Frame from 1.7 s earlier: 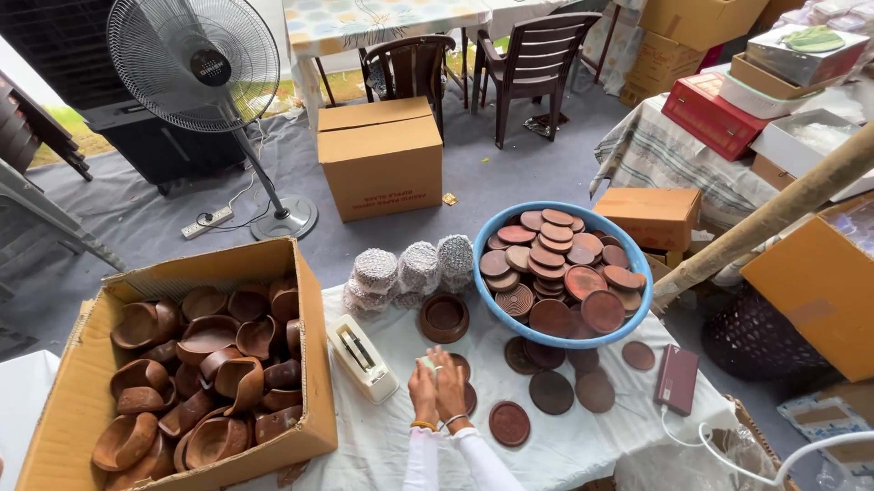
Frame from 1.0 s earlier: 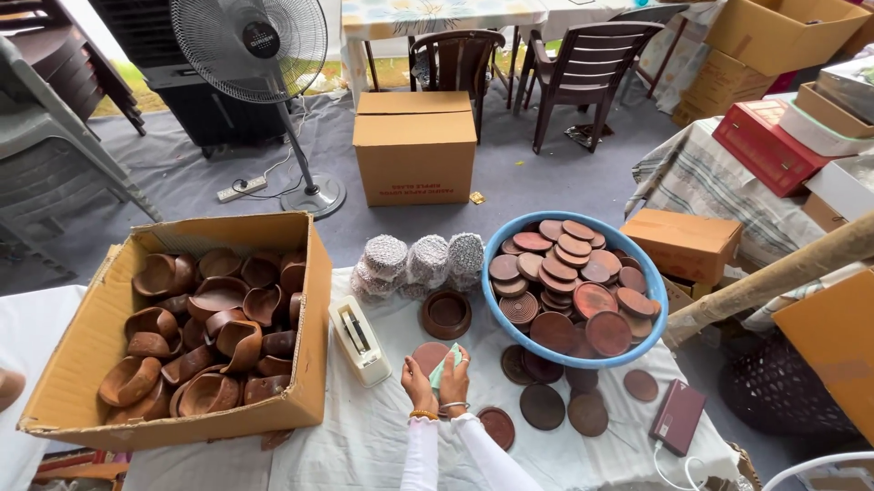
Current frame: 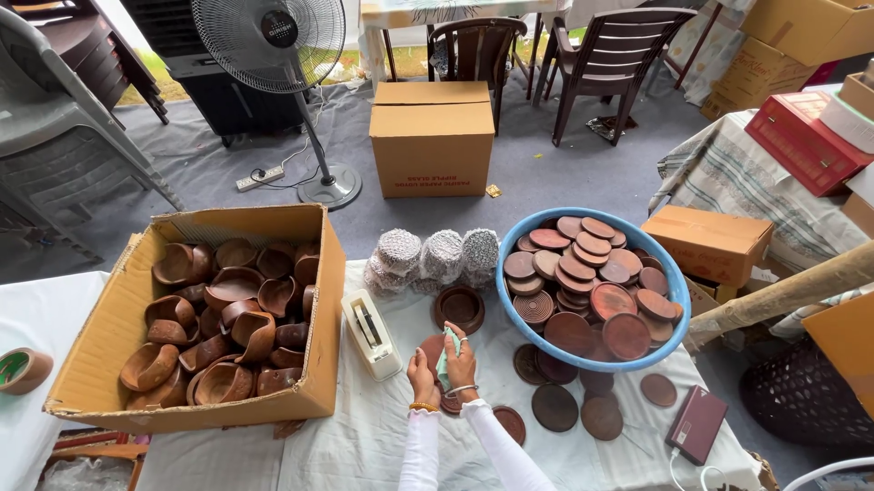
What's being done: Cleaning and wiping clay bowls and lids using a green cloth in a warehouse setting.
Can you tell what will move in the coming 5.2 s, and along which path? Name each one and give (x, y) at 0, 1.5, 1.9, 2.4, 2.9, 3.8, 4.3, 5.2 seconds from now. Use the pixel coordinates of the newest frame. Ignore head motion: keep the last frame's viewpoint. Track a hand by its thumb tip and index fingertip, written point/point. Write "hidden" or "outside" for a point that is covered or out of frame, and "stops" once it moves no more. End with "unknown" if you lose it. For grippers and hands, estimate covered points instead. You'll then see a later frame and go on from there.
round reddish-brown clay lid: (434, 353) (429, 363) (435, 367) (439, 373) (434, 353) (429, 352) (439, 382) (430, 352)
left hand: (418, 345)/(430, 343) (413, 342)/(423, 345) (421, 343)/(437, 349) (428, 347)/(437, 353) (416, 341)/(427, 345) (408, 349)/(423, 347) (438, 354)/(448, 359) (417, 342)/(427, 345)
right hand: (446, 336)/(445, 324) (445, 346)/(444, 330) (439, 347)/(434, 341) (451, 349)/(449, 338) (448, 344)/(451, 332) (444, 348)/(450, 333) (445, 356)/(440, 351) (440, 344)/(437, 331)

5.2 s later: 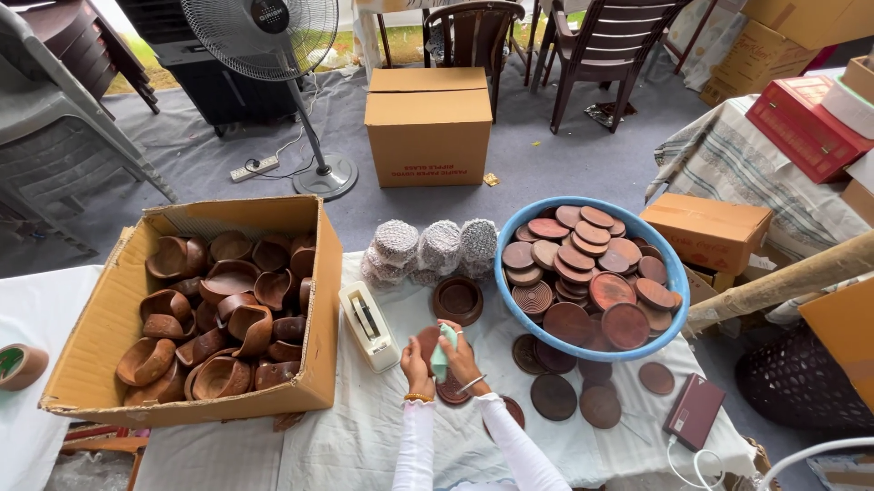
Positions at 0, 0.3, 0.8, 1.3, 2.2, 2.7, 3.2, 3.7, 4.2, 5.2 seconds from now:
green cloth: (442, 351) (454, 351) (452, 346) (456, 358) (453, 344) (462, 342) (466, 348) (469, 357) (460, 338) (450, 327)
round reddish-brown clay lid: (430, 345) (435, 346) (438, 348) (449, 376) (439, 355) (441, 340) (451, 349) (454, 364) (442, 332) (439, 342)
left hand: (417, 335)/(426, 338) (416, 331)/(425, 331) (428, 333)/(439, 334) (448, 350)/(455, 352) (435, 332)/(445, 333) (439, 337)/(444, 335) (442, 336)/(454, 338) (450, 355)/(455, 360) (437, 335)/(444, 331) (414, 332)/(441, 321)
right hand: (440, 338)/(437, 325) (451, 342)/(449, 322) (448, 340)/(443, 324) (453, 345)/(439, 341) (451, 334)/(440, 329) (463, 329)/(461, 322) (463, 337)/(458, 342) (467, 342)/(464, 347) (460, 334)/(460, 323) (447, 338)/(445, 321)

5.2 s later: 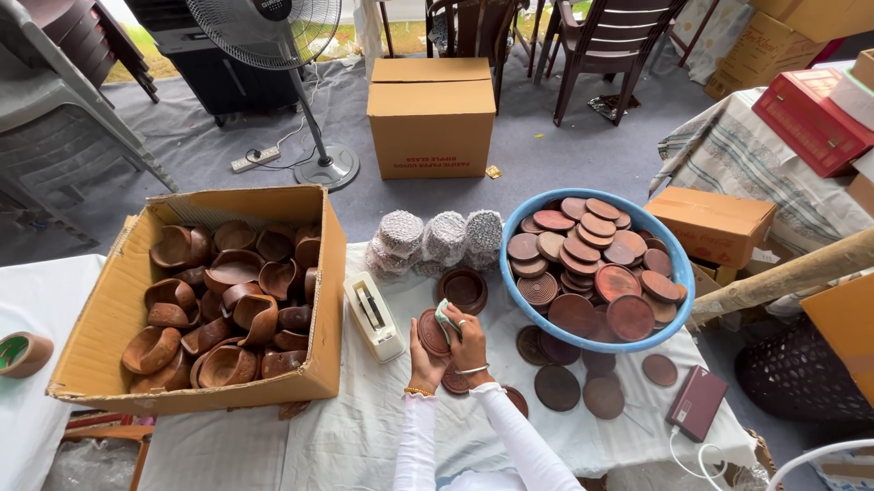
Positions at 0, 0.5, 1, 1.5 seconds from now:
green cloth: (447, 316) (438, 325) (433, 350) (457, 348)
round reddish-brown clay lid: (436, 331) (435, 339) (440, 355) (452, 360)
left hand: (411, 322)/(438, 311) (414, 322)/(442, 308) (421, 335)/(453, 326) (442, 350)/(461, 347)
right hand: (444, 328)/(442, 310) (441, 339)/(435, 322) (438, 361)/(427, 343) (461, 359)/(450, 345)

